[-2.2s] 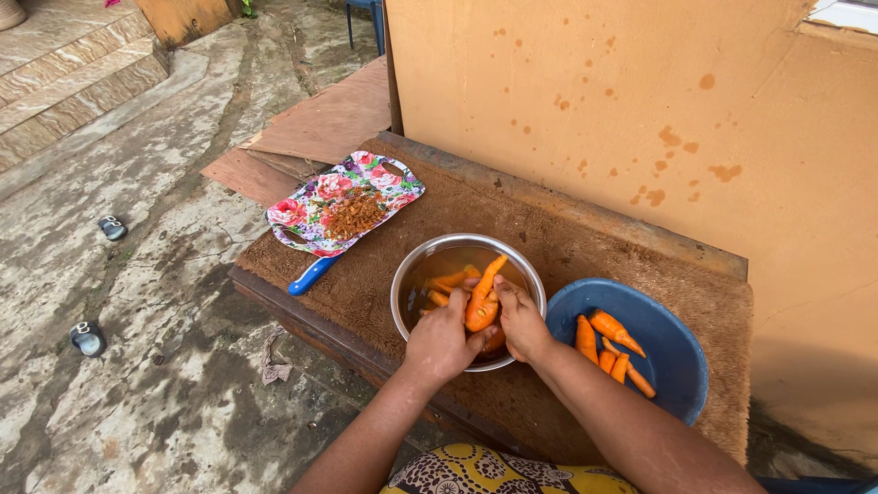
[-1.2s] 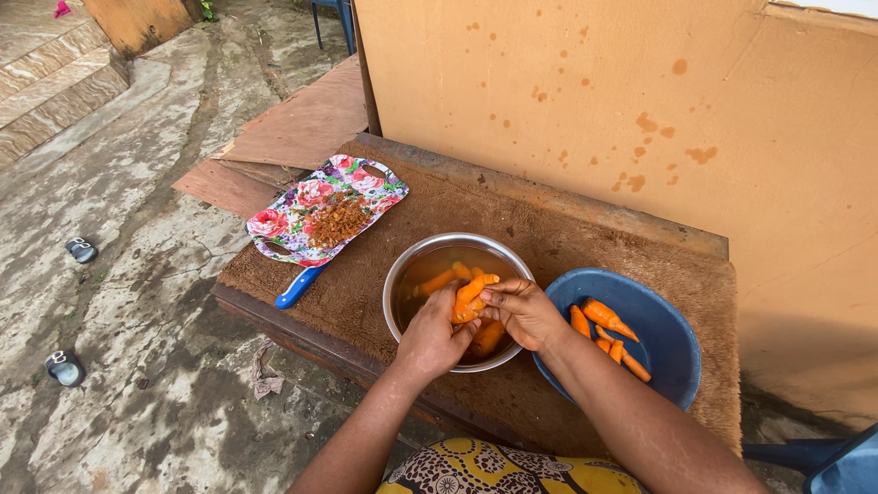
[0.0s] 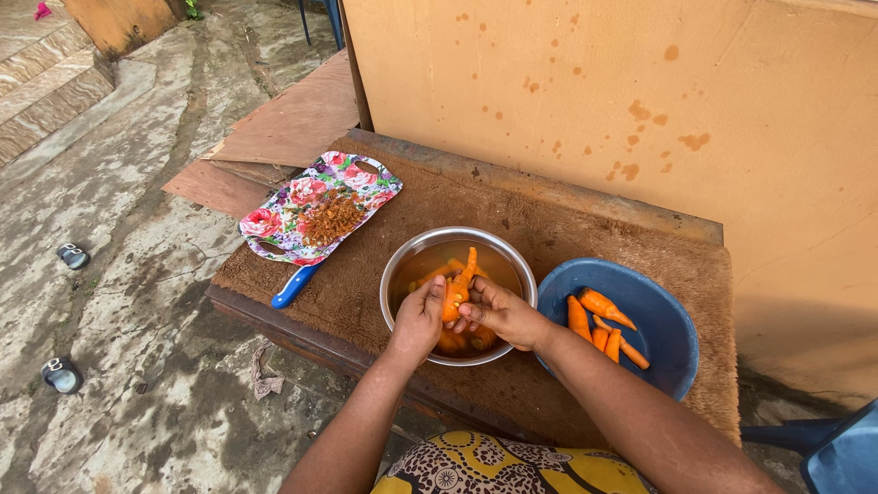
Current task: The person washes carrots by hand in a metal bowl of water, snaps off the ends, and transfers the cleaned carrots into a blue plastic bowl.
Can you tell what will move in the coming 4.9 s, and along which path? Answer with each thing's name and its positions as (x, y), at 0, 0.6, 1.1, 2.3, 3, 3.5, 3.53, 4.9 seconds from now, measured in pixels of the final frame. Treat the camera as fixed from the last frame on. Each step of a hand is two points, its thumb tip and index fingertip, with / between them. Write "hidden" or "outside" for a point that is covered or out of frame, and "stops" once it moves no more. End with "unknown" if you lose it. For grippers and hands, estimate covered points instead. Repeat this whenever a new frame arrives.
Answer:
knobby bent carrot: (458, 288) (476, 276) (469, 279) (478, 280) (634, 346) (624, 356) stops
left hand: (442, 279)/(459, 289) (428, 264)/(417, 256) (442, 266)/(443, 248) (444, 272)/(450, 271) (625, 392)/(610, 371) (459, 308)/(465, 290) (458, 307)/(462, 295) (435, 265)/(436, 270)
right hand: (464, 308)/(451, 287) (471, 279)/(472, 267) (455, 291)/(459, 277) (498, 308)/(499, 263) (650, 358)/(638, 329) (614, 360)/(610, 342) (608, 361)/(605, 344) (471, 279)/(462, 289)

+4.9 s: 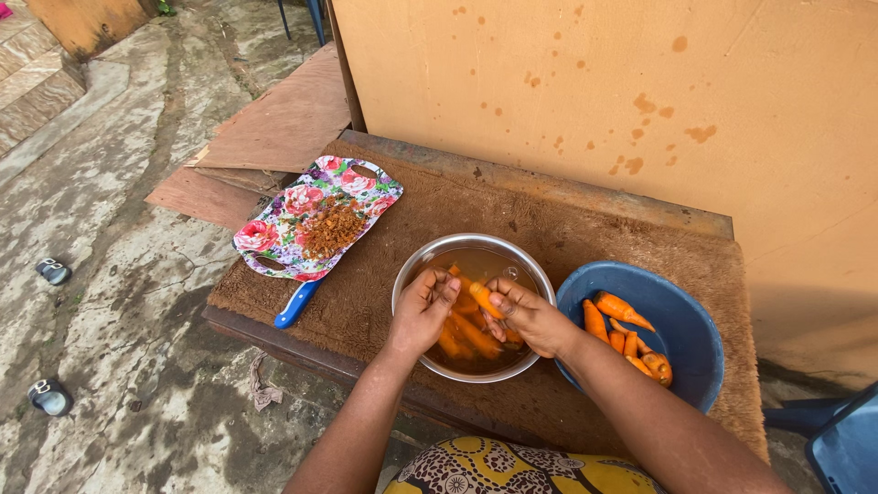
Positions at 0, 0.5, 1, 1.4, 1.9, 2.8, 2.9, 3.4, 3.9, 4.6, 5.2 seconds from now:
short straight carrot: (484, 298) (498, 296) (487, 288) (463, 294) (457, 287) (465, 309) (464, 307) (466, 321) (556, 334) (608, 313) (608, 313)
left hand: (456, 283)/(455, 287) (465, 294)/(468, 288) (469, 298)/(470, 275) (457, 292)/(452, 276) (456, 293)/(454, 272) (448, 280)/(454, 289) (449, 277)/(454, 288) (468, 284)/(467, 300) (603, 339)/(574, 326) (444, 283)/(445, 273) (484, 298)/(471, 302)
right hand: (493, 296)/(483, 305) (487, 292)/(485, 310) (474, 299)/(472, 275) (489, 287)/(484, 285) (471, 297)/(456, 271) (479, 319)/(472, 272) (476, 332)/(472, 280) (518, 348)/(490, 329) (634, 330)/(631, 318) (573, 364)/(573, 353) (492, 292)/(471, 296)

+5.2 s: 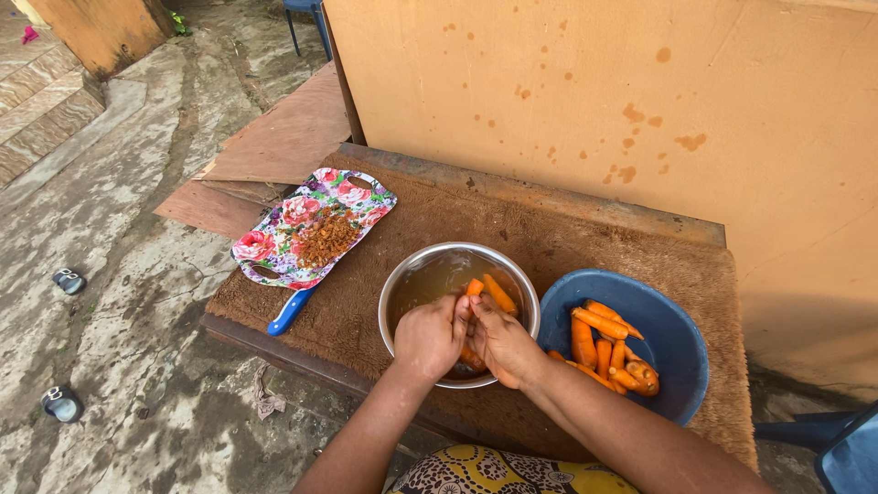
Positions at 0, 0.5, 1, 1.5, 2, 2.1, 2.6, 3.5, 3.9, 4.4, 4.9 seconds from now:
stubby tapered carrot: (472, 294) (482, 295) (456, 317) (459, 315) (464, 312) (466, 300) (469, 308) (450, 300) (449, 301) (455, 305) (466, 311)
left hand: (468, 306)/(456, 310) (451, 307)/(442, 314) (444, 299)/(446, 291) (440, 293)/(441, 289) (442, 297)/(441, 288) (440, 296)/(436, 281) (437, 296)/(436, 283) (451, 308)/(453, 291) (454, 309)/(459, 289) (456, 314)/(458, 293) (459, 318)/(463, 303)
right hand: (477, 300)/(457, 305) (473, 303)/(468, 279) (454, 324)/(441, 308) (469, 312)/(448, 302) (470, 302)/(458, 304) (469, 292)/(462, 296) (469, 319)/(474, 305) (472, 305)/(467, 288) (464, 298)/(461, 289) (471, 303)/(463, 291) (487, 289)/(482, 283)

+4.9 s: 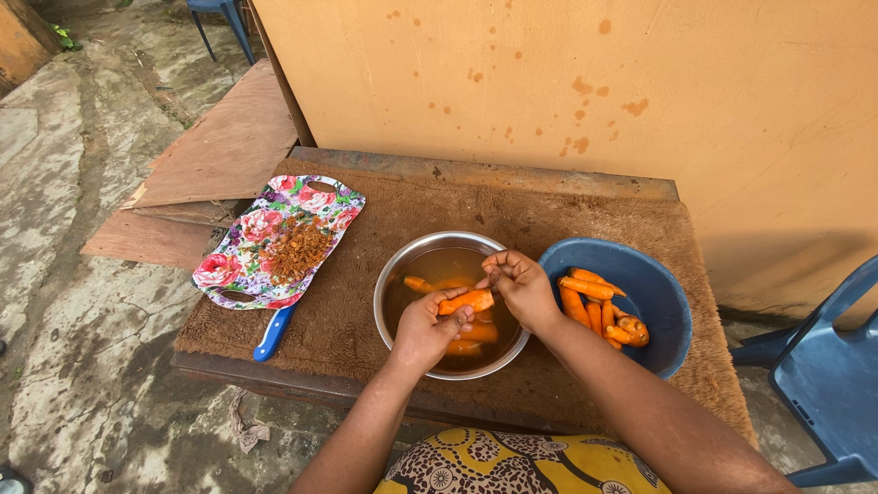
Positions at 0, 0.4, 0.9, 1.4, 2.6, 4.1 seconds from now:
stubby tapered carrot: (466, 302) (450, 292) (460, 295) (453, 301) (631, 309) (631, 309)
left hand: (466, 310)/(465, 295) (449, 305)/(454, 283) (455, 305)/(455, 284) (436, 295)/(442, 289) (494, 301)/(490, 287) (434, 297)/(434, 287)
right hand: (485, 277)/(478, 271) (479, 305)/(484, 308) (478, 274)/(464, 285) (484, 307)/(474, 265) (642, 328)/(635, 312) (474, 323)/(466, 294)

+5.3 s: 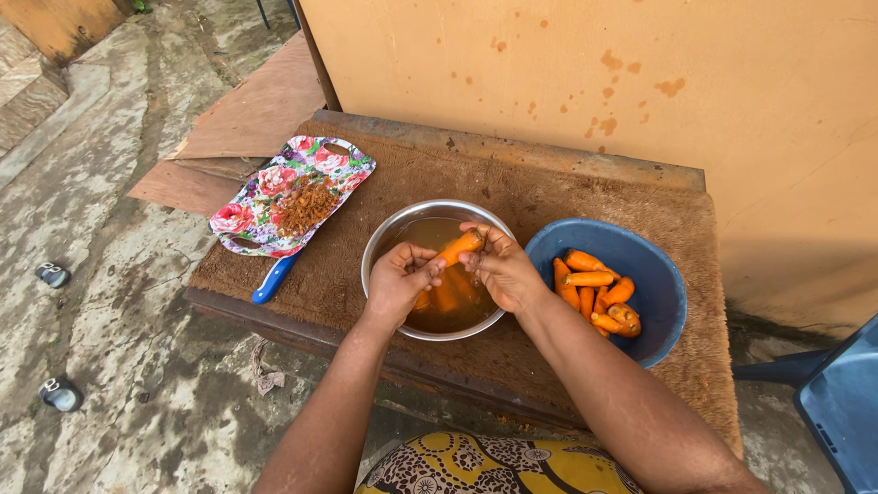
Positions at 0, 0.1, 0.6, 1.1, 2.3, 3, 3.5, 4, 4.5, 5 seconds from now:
thick tapered carrot: (460, 248) (464, 264) (478, 277) (460, 271) (448, 247) (459, 246) (440, 249) (409, 234) (557, 263) (600, 281)
left hand: (437, 262)/(434, 256) (453, 273)/(448, 264) (429, 257)/(430, 259) (434, 260)/(436, 264) (432, 263)/(435, 231) (435, 266)/(432, 232) (423, 247)/(431, 234) (387, 239)/(388, 227) (521, 287)/(522, 243) (490, 273)/(492, 253)
right hand: (467, 247)/(464, 228) (469, 248)/(465, 227) (481, 232)/(459, 256) (466, 280)/(462, 262) (445, 260)/(444, 234) (447, 259)/(450, 250) (447, 256)/(433, 245) (459, 253)/(455, 240) (565, 283)/(562, 256) (631, 276)/(640, 257)

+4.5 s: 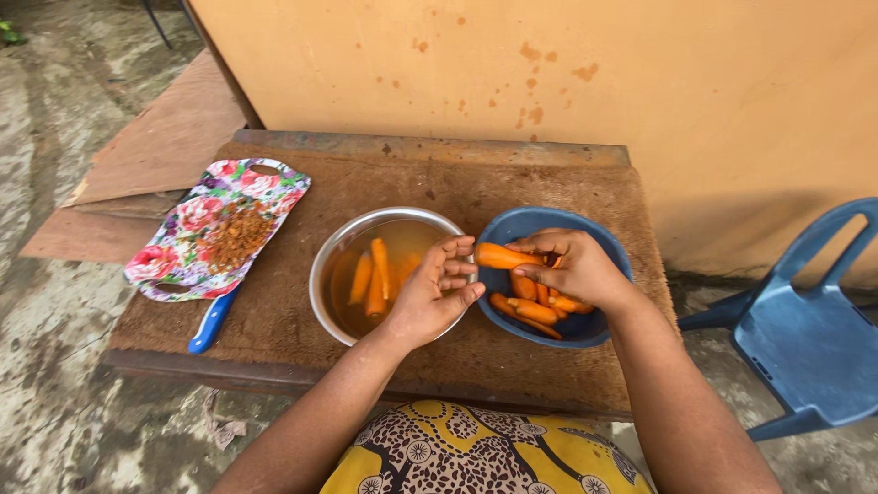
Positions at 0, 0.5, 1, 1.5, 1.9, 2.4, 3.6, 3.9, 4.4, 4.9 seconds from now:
thick tapered carrot: (508, 257) (550, 266) stops
slender carrot: hidden hidden hidden (388, 231) (391, 277) (389, 283) (380, 274) (380, 271) (392, 259) (402, 246)
left hand: (477, 287)/(471, 244) (445, 279)/(443, 259) (355, 261)/(349, 245) (362, 264)/(358, 248) (371, 262)/(378, 259) (375, 264)/(377, 263) (371, 271)/(357, 258) (371, 270)/(355, 256) (372, 273)/(374, 256) (380, 281)/(369, 245)
right hand: (519, 276)/(512, 250) (577, 258)/(583, 238) (406, 286)/(381, 280) (397, 258)/(390, 251) (385, 293)/(388, 278) (392, 289)/(385, 286) (406, 272)/(393, 269) (400, 283)/(386, 270) (402, 267)/(418, 277) (419, 257)/(416, 259)

